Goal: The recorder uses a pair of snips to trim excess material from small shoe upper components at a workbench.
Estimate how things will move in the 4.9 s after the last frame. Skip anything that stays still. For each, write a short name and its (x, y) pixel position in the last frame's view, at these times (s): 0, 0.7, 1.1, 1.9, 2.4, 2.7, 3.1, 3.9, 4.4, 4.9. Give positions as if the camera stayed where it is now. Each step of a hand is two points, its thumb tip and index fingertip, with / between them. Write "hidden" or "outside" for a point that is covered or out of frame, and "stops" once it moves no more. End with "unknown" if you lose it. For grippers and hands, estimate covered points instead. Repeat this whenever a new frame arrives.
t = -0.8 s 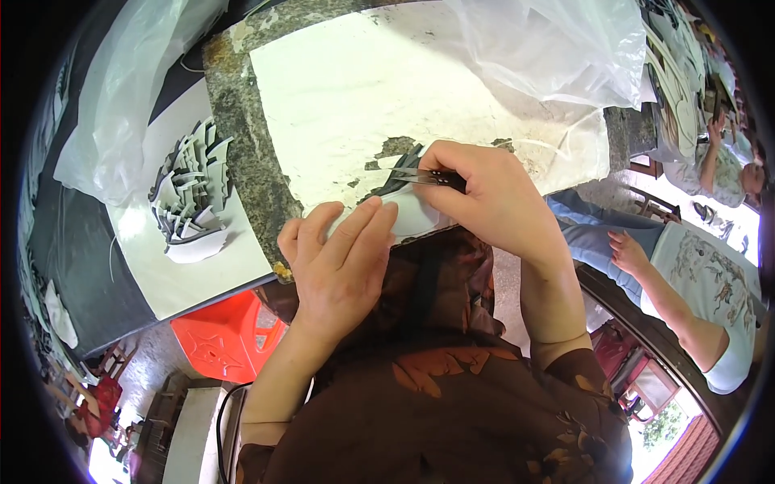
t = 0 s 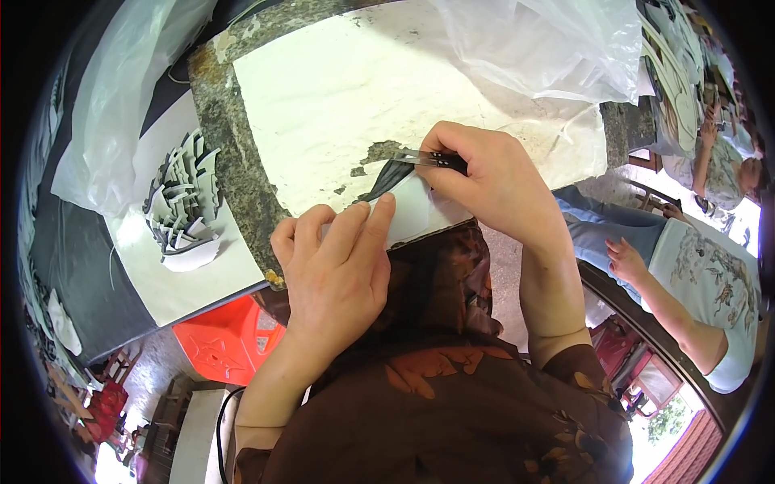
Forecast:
black-handled thread snips: (431, 159) (428, 150) (435, 139) (461, 172) (470, 146) (449, 159) hidden hidden hidden hidden
pale shoe upper piece with dark edge: (409, 208) (407, 208) (399, 207) (403, 222) (403, 207) (396, 228) (362, 239) (347, 250) (362, 252) (263, 286)
thin white tape strip: (558, 138) (567, 126) (574, 135) (574, 135) (574, 135) (574, 135) (531, 117) (534, 114) (537, 111) (514, 109)
left hand: (373, 245)/(388, 200) (373, 244)/(402, 185) (379, 243)/(382, 182) (384, 239)/(374, 201) (352, 222)/(346, 205) (419, 199)/(395, 198) (370, 190)/(377, 188) (352, 199)/(363, 183) (367, 206)/(374, 187) (264, 284)/(269, 252)
right hand: (427, 169)/(435, 158) (424, 158)/(434, 152) (432, 156)/(435, 145) (439, 201)/(439, 195) (444, 183)/(443, 183) (425, 190)/(413, 180) (451, 203)/(410, 187) (413, 204)/(402, 173) (399, 194)/(391, 175) (452, 166)/(426, 165)

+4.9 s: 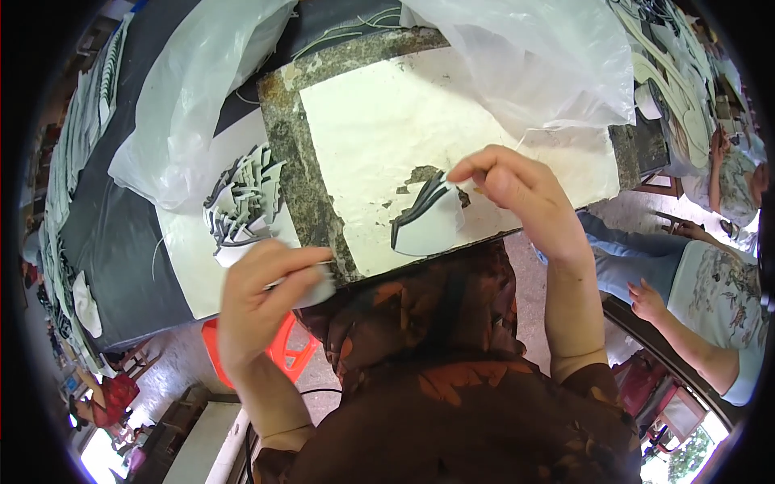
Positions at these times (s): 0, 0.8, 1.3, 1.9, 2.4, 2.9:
black-handled thread snips: hidden (461, 252) (439, 241) (425, 211) stops
pale shoe upper piece with dark edge: (309, 286) (247, 255) stops
thin white tape strip: (523, 137) (548, 177) (542, 169) (535, 155) stops
left hand: (313, 278)/(321, 251) (425, 271)/(421, 267) (401, 277)/(410, 249) (401, 276)/(411, 249) (402, 272)/(410, 247) (400, 269)/(410, 248)
right hand: (474, 182)/(454, 184) (444, 278)/(438, 257) (429, 259)/(424, 245) (418, 223)/(429, 216) (419, 222)/(430, 216) (429, 224)/(433, 211)

